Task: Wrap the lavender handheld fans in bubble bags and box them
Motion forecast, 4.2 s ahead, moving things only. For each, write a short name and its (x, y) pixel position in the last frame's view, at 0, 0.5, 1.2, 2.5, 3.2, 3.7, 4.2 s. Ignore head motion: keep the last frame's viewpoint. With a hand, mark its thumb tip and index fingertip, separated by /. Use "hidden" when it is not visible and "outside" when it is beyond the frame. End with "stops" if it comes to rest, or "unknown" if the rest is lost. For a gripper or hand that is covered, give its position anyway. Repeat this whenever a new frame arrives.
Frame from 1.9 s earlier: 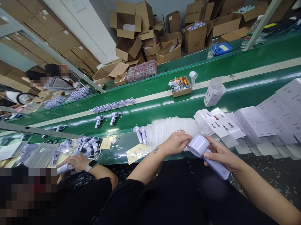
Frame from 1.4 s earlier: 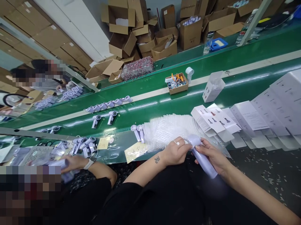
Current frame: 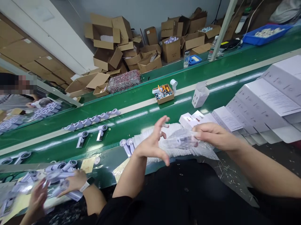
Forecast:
lavender handheld fan: (181, 141) (160, 133) (166, 104) hidden hidden hidden hidden
lavender handheld fan: hidden (119, 145) (119, 145) hidden (126, 139) (254, 162) (219, 153)
clear bubble bag: (181, 140) (159, 131) (165, 104) hidden hidden hidden hidden
clear bubble bag: hidden hidden hidden hidden hidden (215, 150) (201, 140)
white fan carton: (188, 121) (198, 128) (175, 98) (182, 101) stops
left hand: (175, 159)/(174, 125) (149, 129)/(149, 128) (155, 104)/(155, 105) unknown
right hand: (193, 137)/(197, 145) (210, 140)/(216, 143) (177, 96)/(175, 96) unknown

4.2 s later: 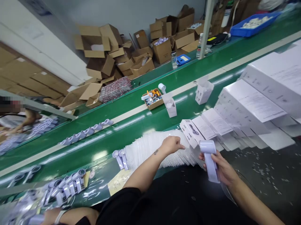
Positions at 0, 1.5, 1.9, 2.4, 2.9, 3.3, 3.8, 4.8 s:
lavender handheld fan: (210, 159) (187, 156) (186, 154) (188, 155) (186, 154) (175, 135) (165, 134) hidden
clear bubble bag: (187, 150) (162, 132) (164, 136) (168, 135) (164, 134) (169, 136) (158, 133) hidden
white fan carton: (192, 133) (192, 133) (192, 133) (192, 133) (192, 133) (192, 133) (192, 133) (160, 111)
left hand: (183, 147)/(178, 147) (170, 146)/(172, 145) (162, 150)/(164, 147) (161, 150)/(165, 146) (174, 155)/(174, 151) (155, 131)/(157, 131) (152, 133)/(151, 132) (154, 109)/(154, 108)
right hand: (211, 155)/(208, 148) (173, 153)/(174, 140) (176, 148)/(176, 134) (177, 153)/(172, 144) (177, 145)/(179, 144) (176, 131)/(182, 137) (209, 156)/(207, 140) (162, 108)/(161, 107)

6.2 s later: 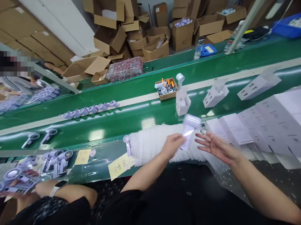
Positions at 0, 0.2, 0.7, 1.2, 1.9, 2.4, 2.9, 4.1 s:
lavender handheld fan: (189, 131) (228, 147) (224, 165) (215, 158) (220, 159) (221, 157) (222, 149) (176, 126)
clear bubble bag: hidden (206, 140) (208, 136) (208, 135) (208, 122) (213, 138) (227, 146) (177, 125)
white fan carton: (215, 128) (215, 128) (215, 128) (215, 128) (215, 128) (215, 128) (215, 128) (205, 126)
left hand: (180, 139)/(182, 140) (200, 146)/(203, 144) (199, 139)/(198, 140) (201, 142)/(203, 143) (197, 144)/(199, 142) (209, 143)/(210, 137) (215, 142)/(206, 133) (165, 124)/(163, 121)
right hand: (212, 135)/(207, 135) (230, 141)/(225, 139) (231, 162)/(218, 151) (215, 150)/(209, 144) (222, 148)/(217, 140) (217, 144)/(219, 147) (243, 145)/(245, 155) (214, 137)/(214, 138)

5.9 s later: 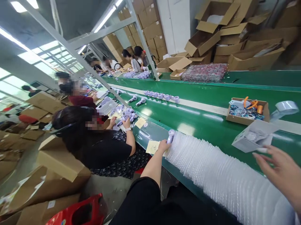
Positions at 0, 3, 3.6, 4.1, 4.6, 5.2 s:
lavender handheld fan: (170, 138) outside outside outside (256, 199) outside
clear bubble bag: hidden (258, 169) outside outside (252, 192) outside
left hand: (170, 143)/(168, 142) (266, 223)/(263, 213) outside/(271, 221) outside (243, 170)/(238, 168) outside

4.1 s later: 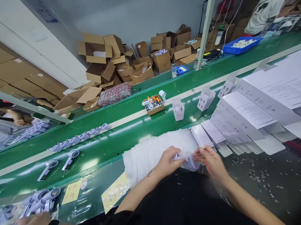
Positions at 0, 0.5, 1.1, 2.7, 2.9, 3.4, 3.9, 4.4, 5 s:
lavender handheld fan: (187, 160) (170, 150) (193, 122) hidden hidden hidden hidden hidden hidden
lavender handheld fan: hidden hidden hidden (115, 166) (115, 166) (111, 168) (192, 157) (227, 163) (215, 153)
clear bubble bag: (187, 160) (168, 148) (192, 121) hidden hidden hidden hidden hidden hidden
clear bubble bag: hidden hidden hidden hidden hidden hidden (186, 134) (191, 130) (196, 125)
white fan carton: (201, 136) (201, 138) (194, 125) (158, 113) (166, 114) stops
left hand: (184, 159)/(182, 154) (157, 141)/(159, 142) (190, 122)/(187, 120) (166, 118)/(164, 118) (158, 127)/(157, 127) (114, 171)/(114, 174) (184, 158)/(186, 165) unknown
right hand: (201, 150)/(200, 150) (211, 151)/(214, 152) (199, 124)/(197, 123) unknown

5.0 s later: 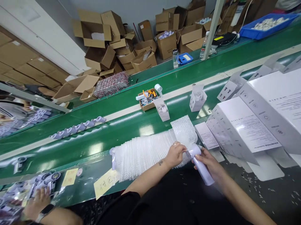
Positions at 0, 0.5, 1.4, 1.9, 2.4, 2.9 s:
lavender handheld fan: (201, 164) (199, 169) (195, 163) (186, 166) (156, 141) (172, 127)
clear bubble bag: (184, 132) (182, 138) (193, 166) (184, 166) (155, 141) (171, 127)
white fan carton: (206, 135) (206, 135) (206, 135) (206, 135) (194, 142) (180, 126)
left hand: (187, 149)/(189, 151) (180, 161)/(184, 160) (184, 156)/(185, 156) (180, 157)/(180, 156) (144, 140)/(146, 140) (167, 130)/(166, 127)
right hand: (195, 156)/(195, 149) (195, 159)/(196, 155) (205, 164)/(209, 172) (204, 153)/(209, 155) (194, 153)/(201, 153) (178, 139)/(182, 131)

